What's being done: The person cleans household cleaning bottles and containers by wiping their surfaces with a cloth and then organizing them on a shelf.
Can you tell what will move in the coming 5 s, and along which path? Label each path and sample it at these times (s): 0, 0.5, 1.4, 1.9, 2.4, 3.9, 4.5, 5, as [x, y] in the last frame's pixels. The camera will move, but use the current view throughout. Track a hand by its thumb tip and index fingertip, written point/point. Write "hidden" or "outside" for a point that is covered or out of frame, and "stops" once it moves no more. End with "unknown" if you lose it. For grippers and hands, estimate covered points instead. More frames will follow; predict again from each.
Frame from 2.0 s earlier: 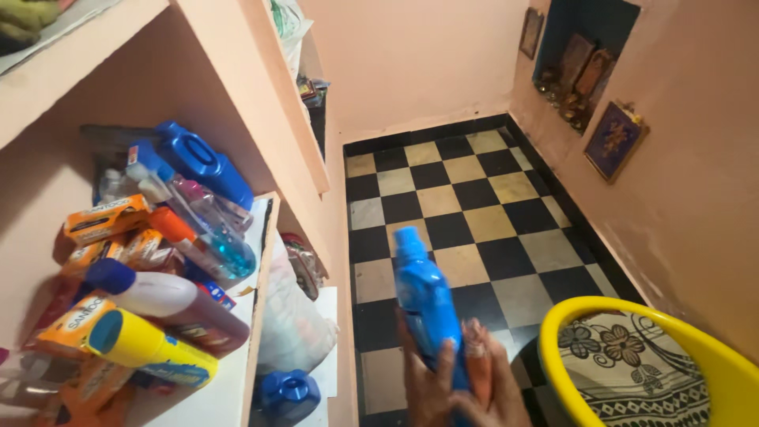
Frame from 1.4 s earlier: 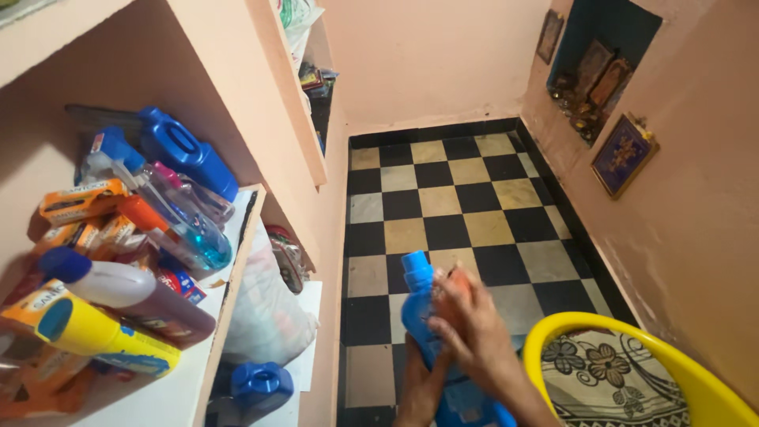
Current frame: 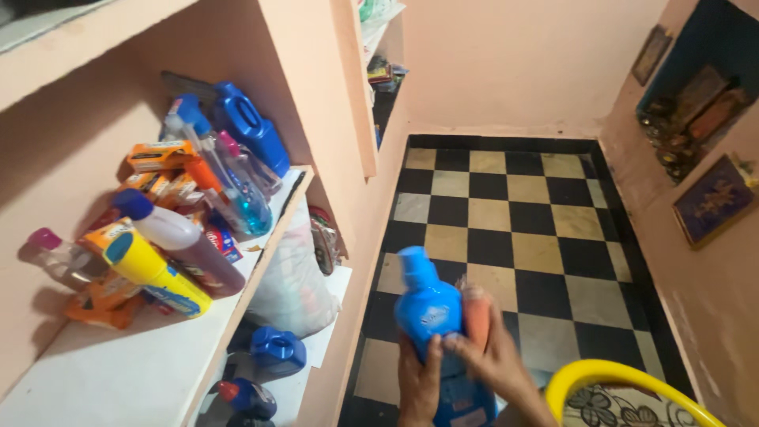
blue Softouch bottle: [441, 342] [444, 316] [227, 403] outside outside outside outside outside
folded orange cloth: [476, 320] [495, 347] [329, 379] [209, 407] [169, 420] outside outside outside
left hand: [435, 336]/[414, 315] [430, 354]/[409, 306] outside/[258, 363] outside outside outside outside outside
right hand: [458, 334]/[471, 298] [487, 356]/[479, 331] outside/[311, 349] outside/[194, 376] outside/[169, 378] outside outside outside

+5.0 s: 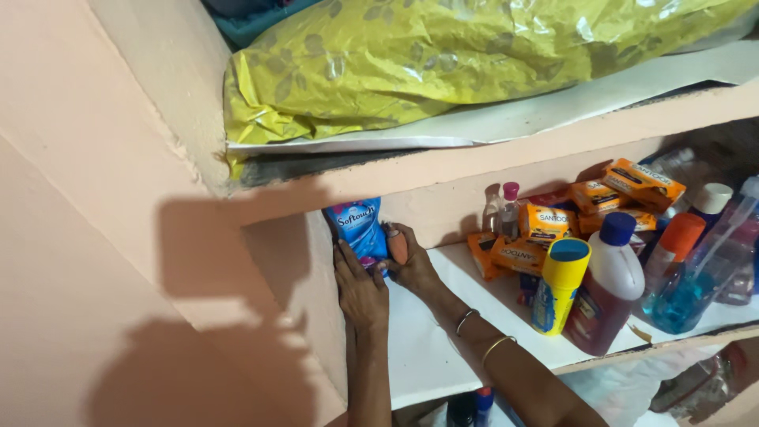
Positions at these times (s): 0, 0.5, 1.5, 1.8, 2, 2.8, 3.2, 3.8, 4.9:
blue Softouch bottle: [358, 230] [365, 255] [365, 255] [365, 255] [365, 255] [365, 255] [365, 255] hidden hidden
folded orange cloth: [397, 246] [521, 328] outside outside outside outside outside outside outside
Colin spray bottle: [700, 267] [700, 267] [700, 267] [700, 267] [700, 267] [700, 267] [700, 267] [687, 244] outside
left hand: [381, 264]/[338, 241] [418, 264]/[376, 241] outside outside/[561, 415] [579, 423]/[566, 409] outside/[542, 406] [683, 406]/[659, 349] [722, 279]/[680, 239] outside
right hand: [375, 263]/[388, 224] [505, 337]/[520, 307] outside outside outside outside outside outside outside

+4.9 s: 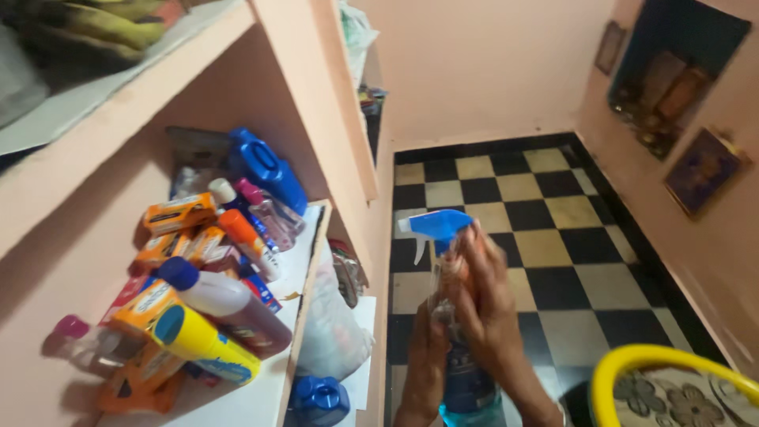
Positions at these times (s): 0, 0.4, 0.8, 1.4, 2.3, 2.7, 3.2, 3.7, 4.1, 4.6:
folded orange cloth: [463, 270] [456, 369] [530, 283] [593, 410] [621, 401] [637, 396] outside outside outside outside
Colin spray bottle: [460, 332] [449, 320] [514, 374] [556, 391] [583, 372] [587, 383] [544, 376] [508, 355] [490, 365] [430, 348]
left hand: [431, 316]/[439, 294] [410, 322]/[445, 303] [526, 387]/[512, 345] [519, 365]/[538, 345] [568, 376]/[601, 370] [607, 409]/[578, 359] [540, 381]/[555, 342] [494, 359]/[522, 335] [467, 366]/[505, 343] [401, 350]/[449, 334]
right hand: [453, 297]/[459, 255] [442, 387]/[442, 359] [502, 304]/[517, 265] [589, 425]/[565, 388] outside [654, 417]/[629, 369] [642, 424]/[633, 386] outside outside outside

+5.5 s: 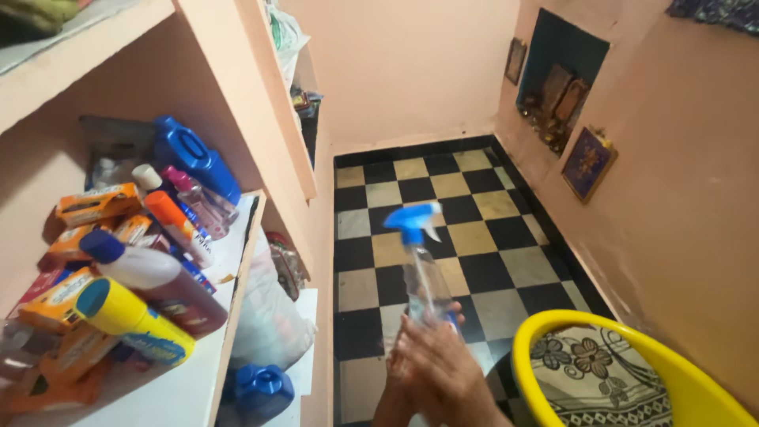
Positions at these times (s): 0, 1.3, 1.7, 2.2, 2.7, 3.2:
folded orange cloth: [406, 362] [489, 319] [479, 349] [464, 340] [465, 352] [450, 329]
Colin spray bottle: [429, 302] [455, 308] [442, 305] [433, 305] [413, 300] [423, 309]
left hand: [395, 319]/[436, 308] [426, 306]/[447, 291] [411, 302]/[427, 275] [409, 309]/[408, 279] [413, 312]/[406, 298] [432, 320]/[420, 313]
right hand: [413, 365]/[409, 339] [494, 325]/[491, 301] [494, 335]/[462, 336] [466, 341]/[443, 342] [469, 342]/[457, 332] [446, 343]/[459, 308]

